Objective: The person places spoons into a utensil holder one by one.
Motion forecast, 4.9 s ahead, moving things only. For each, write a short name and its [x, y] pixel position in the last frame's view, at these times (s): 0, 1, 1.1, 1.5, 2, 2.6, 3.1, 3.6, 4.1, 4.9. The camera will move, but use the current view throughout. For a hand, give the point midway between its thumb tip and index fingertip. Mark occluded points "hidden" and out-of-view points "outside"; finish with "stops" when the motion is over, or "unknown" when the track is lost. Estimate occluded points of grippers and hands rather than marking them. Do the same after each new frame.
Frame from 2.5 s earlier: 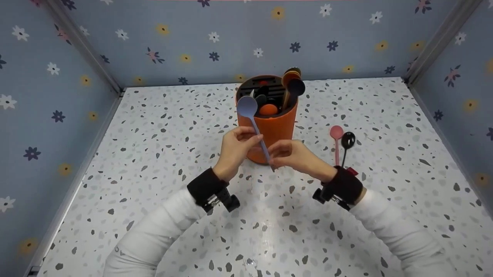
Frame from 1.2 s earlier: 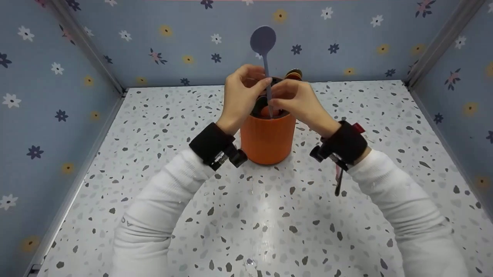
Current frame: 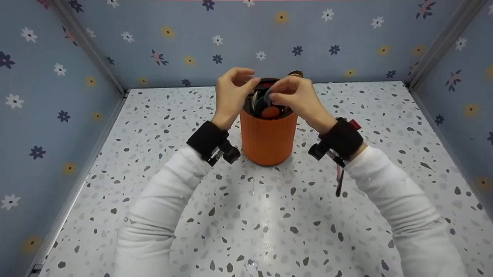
pink plastic spoon: [338, 172] [338, 172] [338, 172] [338, 172] [338, 172] [338, 154] [338, 153] [333, 154] [328, 158] [309, 165]
left hand: [251, 72] [237, 113] [239, 117] [245, 131] [256, 140] [260, 150] [262, 158] [265, 163] [266, 168] [276, 175]
right hand: [265, 90] [281, 118] [283, 121] [295, 128] [318, 130] [332, 138] [334, 142] [326, 149] [322, 155] [303, 159]

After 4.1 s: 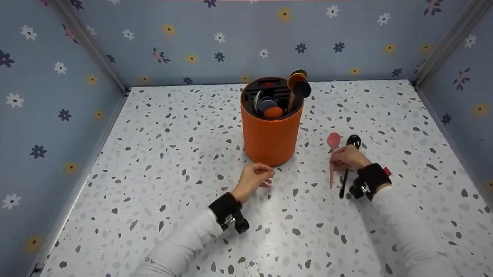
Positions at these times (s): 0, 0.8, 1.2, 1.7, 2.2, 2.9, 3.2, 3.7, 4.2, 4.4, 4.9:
pink plastic spoon: [332, 159] [312, 167] [305, 171] [301, 169] [301, 164] [305, 153] [307, 147] [310, 134] [313, 116] [315, 103] [318, 73]
left hand: [268, 169] [279, 176] [286, 179] [290, 182] [291, 177] [293, 168] [295, 163] [296, 151] [296, 134] [296, 124] [296, 96]
right hand: [325, 155] [306, 160] [300, 162] [296, 161] [298, 156] [300, 146] [302, 140] [306, 126] [309, 107] [312, 96] [315, 68]

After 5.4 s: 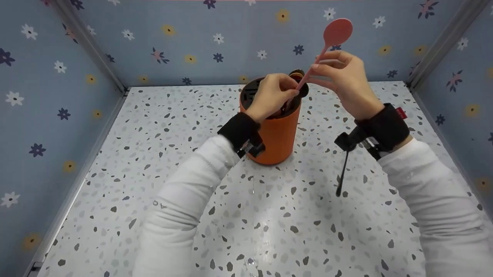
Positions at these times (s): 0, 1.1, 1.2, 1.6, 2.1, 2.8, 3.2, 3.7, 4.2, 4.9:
pink plastic spoon: [313, 67] [302, 97] stops
left hand: [292, 86] [293, 90] [294, 96] [297, 120] [292, 138] [287, 151] [285, 156] [284, 159] [283, 161] [282, 166]
right hand: [310, 60] [304, 81] [305, 83] [309, 93] [318, 104] [332, 117] [339, 129] [343, 140] [344, 147] [337, 155]

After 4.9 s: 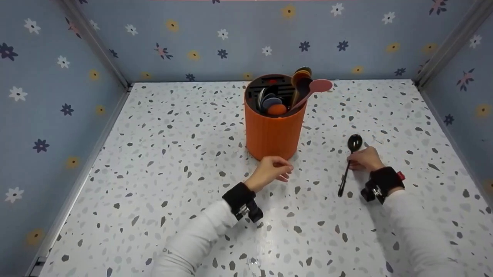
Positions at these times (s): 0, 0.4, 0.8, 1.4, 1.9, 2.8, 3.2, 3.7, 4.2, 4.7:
glossy black metal spoon: [348, 165] [346, 165] [339, 160] [325, 162] [315, 166] [307, 168] [310, 163] [314, 151] [317, 136] [319, 121]
left hand: [287, 165] [287, 169] [290, 171] [291, 174] [294, 178] [294, 182] [295, 178] [297, 167] [300, 153] [300, 140]
right hand: [342, 155] [339, 156] [334, 151] [319, 152] [311, 155] [304, 156] [308, 150] [313, 138] [317, 121] [318, 107]

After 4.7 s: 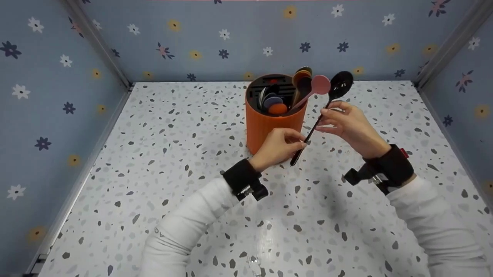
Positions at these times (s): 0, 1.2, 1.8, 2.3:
glossy black metal spoon: [320, 119] [315, 80] [320, 59] [312, 66]
left hand: [300, 139] [296, 106] [299, 87] [298, 81]
right hand: [319, 107] [314, 68] [318, 50] [310, 56]

